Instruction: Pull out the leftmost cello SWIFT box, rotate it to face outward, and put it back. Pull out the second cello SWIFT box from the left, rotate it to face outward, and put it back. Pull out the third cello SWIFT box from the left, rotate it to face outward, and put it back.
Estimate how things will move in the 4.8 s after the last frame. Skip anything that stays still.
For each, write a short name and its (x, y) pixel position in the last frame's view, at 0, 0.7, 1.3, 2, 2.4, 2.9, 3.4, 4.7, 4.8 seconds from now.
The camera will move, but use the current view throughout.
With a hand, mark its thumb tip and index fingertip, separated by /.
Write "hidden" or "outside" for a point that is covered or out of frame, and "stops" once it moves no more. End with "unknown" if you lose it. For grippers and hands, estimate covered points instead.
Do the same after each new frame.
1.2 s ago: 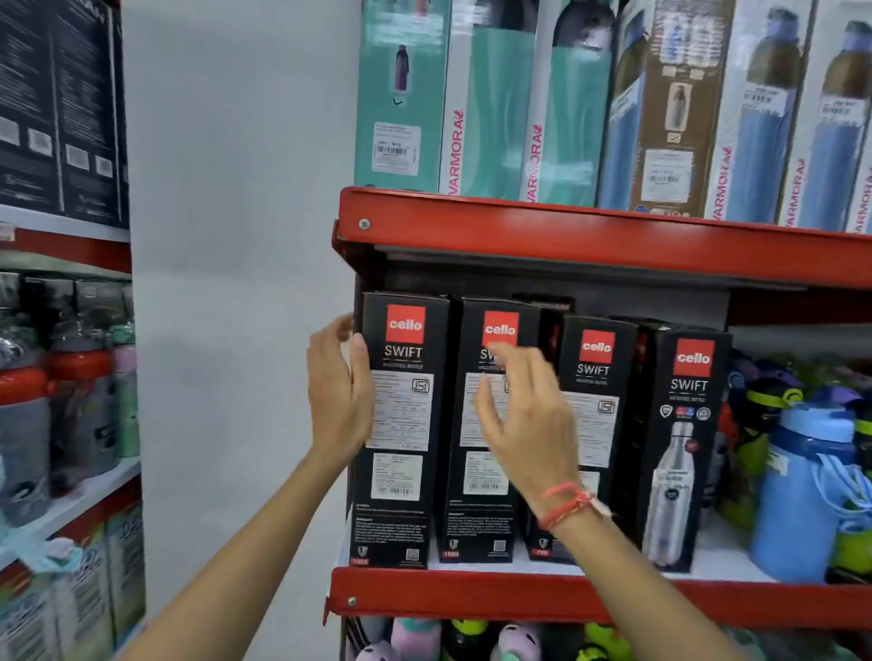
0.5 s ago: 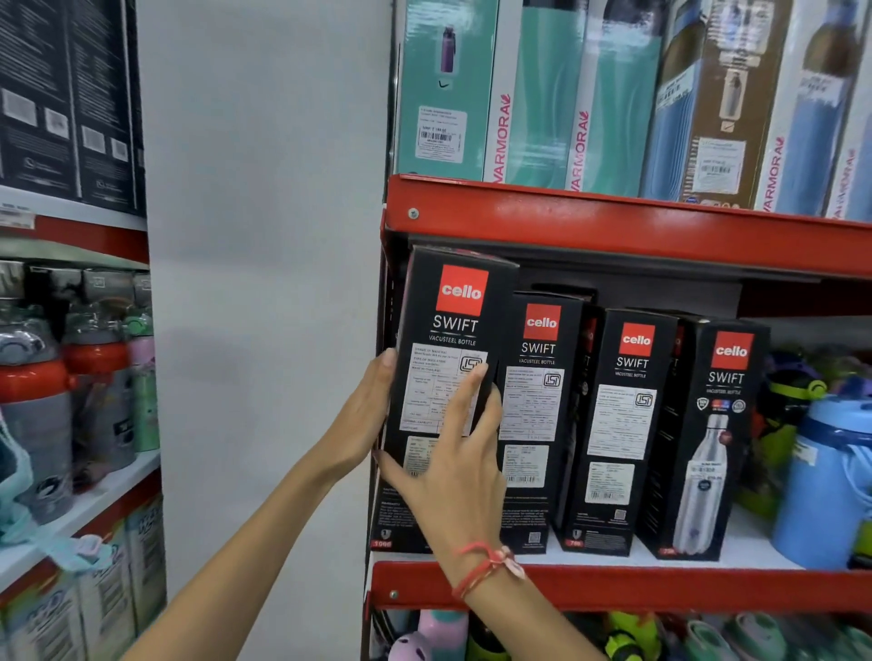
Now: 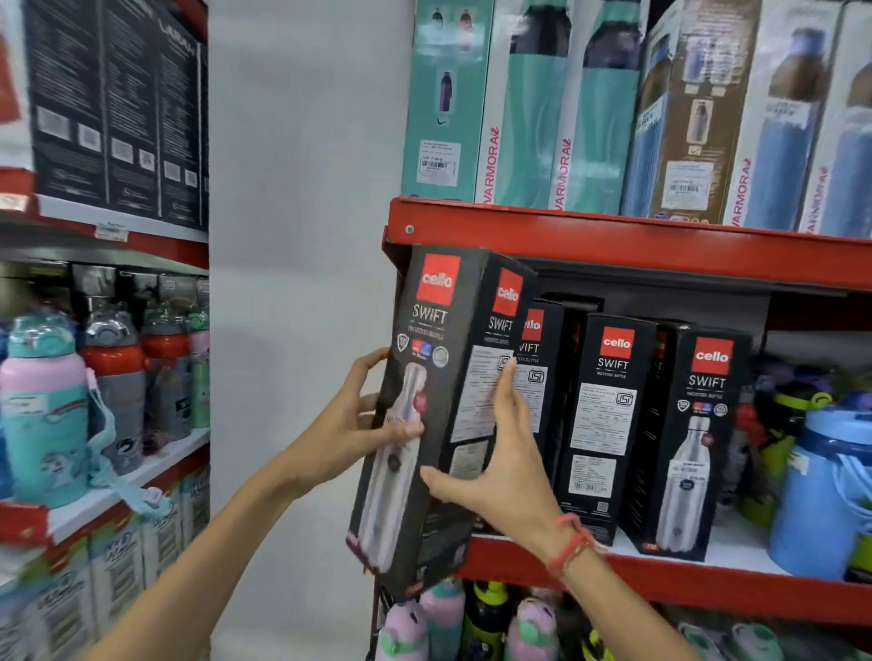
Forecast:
black cello SWIFT box: (433, 420) (421, 399) (427, 407) stops
black cello SWIFT box: (529, 409) (529, 409) (529, 409) (519, 413) (545, 406) (545, 400) (522, 414) stops
black cello SWIFT box: (601, 428) (601, 428) (601, 428) (601, 428) (601, 428) (601, 428) (601, 428) (648, 446) (644, 436)
left hand: (422, 425)/(397, 352) (433, 423)/(394, 345) (430, 424)/(399, 364) (448, 397)/(424, 352) (510, 415)/(474, 347) (546, 443)/(502, 335) (525, 438)/(481, 355) (664, 513)/(625, 420) (674, 506)/(625, 412)
right hand: (417, 471)/(515, 353) (423, 418)/(467, 326) (436, 422)/(469, 345) (476, 403)/(560, 357) (517, 409)/(612, 337) (560, 412)/(580, 328) (537, 403)/(557, 343) (690, 469)/(712, 372) (685, 464)/(697, 363)

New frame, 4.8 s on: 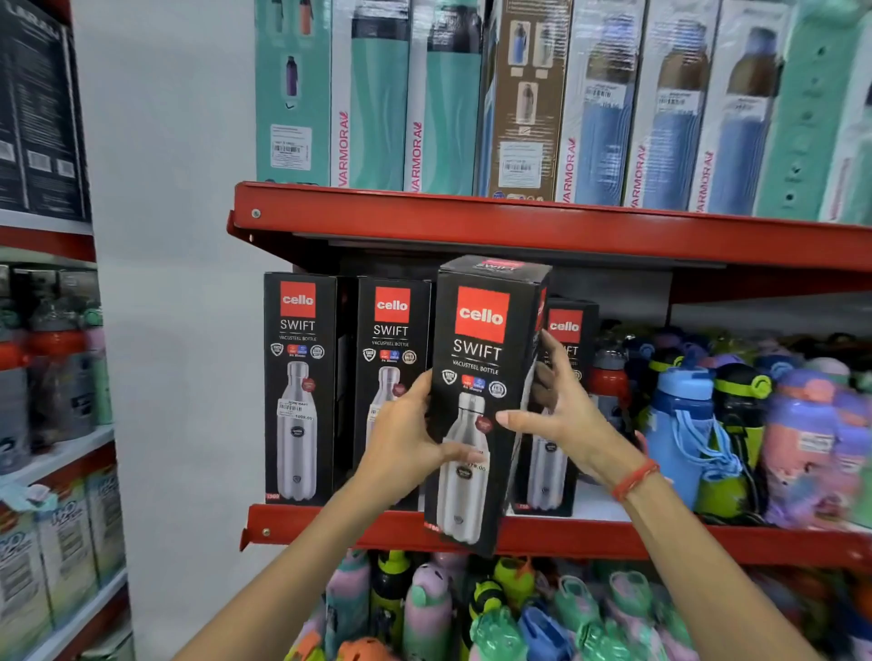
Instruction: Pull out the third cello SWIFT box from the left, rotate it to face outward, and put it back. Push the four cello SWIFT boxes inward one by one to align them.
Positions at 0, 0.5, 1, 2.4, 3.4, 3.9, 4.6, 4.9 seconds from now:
left hand: (488, 462)/(460, 380) (490, 429)/(445, 360) (470, 419)/(439, 366) (225, 432)/(247, 400) (338, 433)/(336, 402) (333, 445)/(348, 417) (458, 448)/(440, 417) (444, 438)/(440, 414)
right hand: (494, 423)/(526, 331) (488, 399)/(502, 330) (484, 382)/(502, 341) (284, 438)/(328, 405) (381, 439)/(414, 408) (403, 457)/(426, 423) (484, 442)/(508, 414) (501, 433)/(506, 409)

